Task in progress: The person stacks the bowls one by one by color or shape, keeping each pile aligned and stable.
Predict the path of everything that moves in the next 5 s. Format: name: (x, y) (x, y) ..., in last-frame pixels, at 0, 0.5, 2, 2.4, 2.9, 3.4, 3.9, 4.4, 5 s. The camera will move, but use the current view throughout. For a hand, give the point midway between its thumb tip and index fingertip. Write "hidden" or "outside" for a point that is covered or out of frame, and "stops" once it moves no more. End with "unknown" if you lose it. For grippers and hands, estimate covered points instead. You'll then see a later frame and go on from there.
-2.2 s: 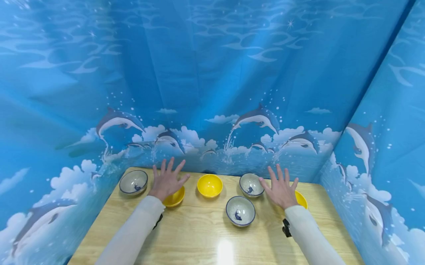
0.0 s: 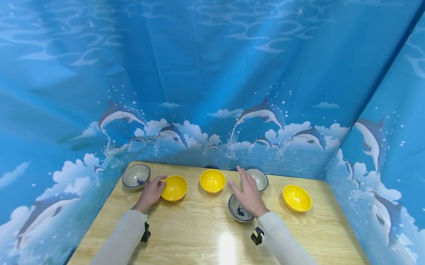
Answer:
yellow bowl: (174, 188) (173, 189) (180, 203) (182, 208) (185, 215) (184, 221) (184, 229) (183, 234) (184, 234)
left hand: (164, 180) (164, 183) (172, 194) (175, 197) (178, 203) (178, 209) (178, 216) (177, 220) (176, 221)
right hand: (233, 173) (227, 179) (209, 191) (204, 197) (198, 202) (193, 213) (192, 221) (191, 225) (192, 226)

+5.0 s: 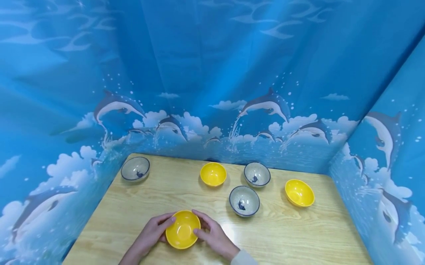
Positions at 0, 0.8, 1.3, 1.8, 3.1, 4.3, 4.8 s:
yellow bowl: (213, 174) (213, 174) (213, 174) (213, 174) (213, 174) (211, 174) (206, 178)
right hand: (192, 221) (193, 219) (205, 207) (215, 197) (222, 177) (220, 175) (216, 178)

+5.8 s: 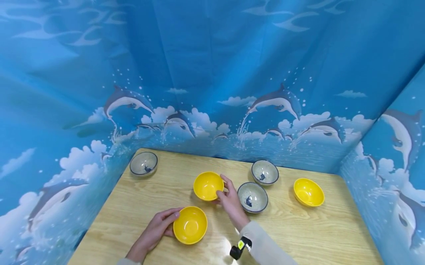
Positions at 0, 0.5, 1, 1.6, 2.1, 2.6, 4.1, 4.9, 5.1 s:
yellow bowl: (190, 225) (190, 225) (190, 226) (190, 228) (190, 233) (189, 238) hidden hidden hidden
yellow bowl: (209, 186) (206, 192) (204, 198) (200, 202) (195, 210) (193, 216) (191, 224) stops
right hand: (219, 183) (217, 188) (214, 193) (211, 197) (205, 201) (202, 206) (200, 213) stops

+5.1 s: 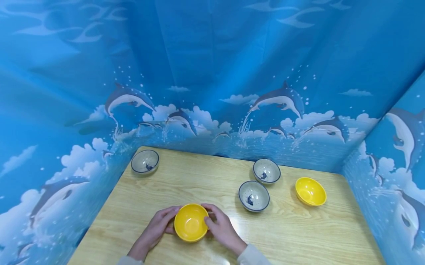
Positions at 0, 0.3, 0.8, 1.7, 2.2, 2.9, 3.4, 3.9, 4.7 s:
right hand: (201, 211) (203, 210) (215, 205) (235, 195) (248, 191) (269, 185) (281, 185) (293, 187) (308, 191)

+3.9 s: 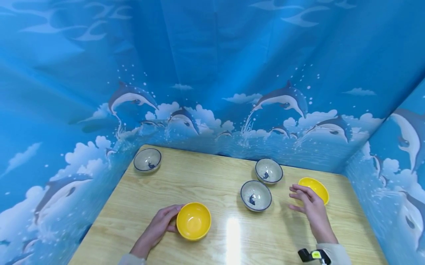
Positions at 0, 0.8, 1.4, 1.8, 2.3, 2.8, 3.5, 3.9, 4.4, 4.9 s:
right hand: (296, 187) (311, 191) (322, 194) (328, 196) (330, 200) (330, 199) (327, 196) (329, 197) (331, 196) (332, 193)

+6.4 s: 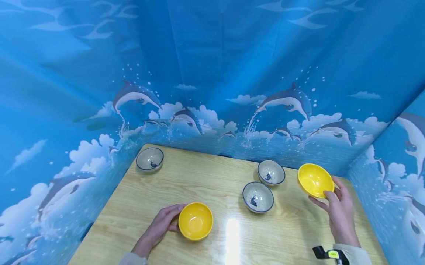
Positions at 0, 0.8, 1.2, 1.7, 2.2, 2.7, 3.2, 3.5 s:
yellow bowl: (315, 181) (298, 180) (290, 181) (283, 182) (275, 184) (265, 188) (259, 190) (253, 192)
right hand: (330, 183) (312, 181) (303, 181) (297, 182) (288, 183) (279, 186) (271, 188) (265, 189)

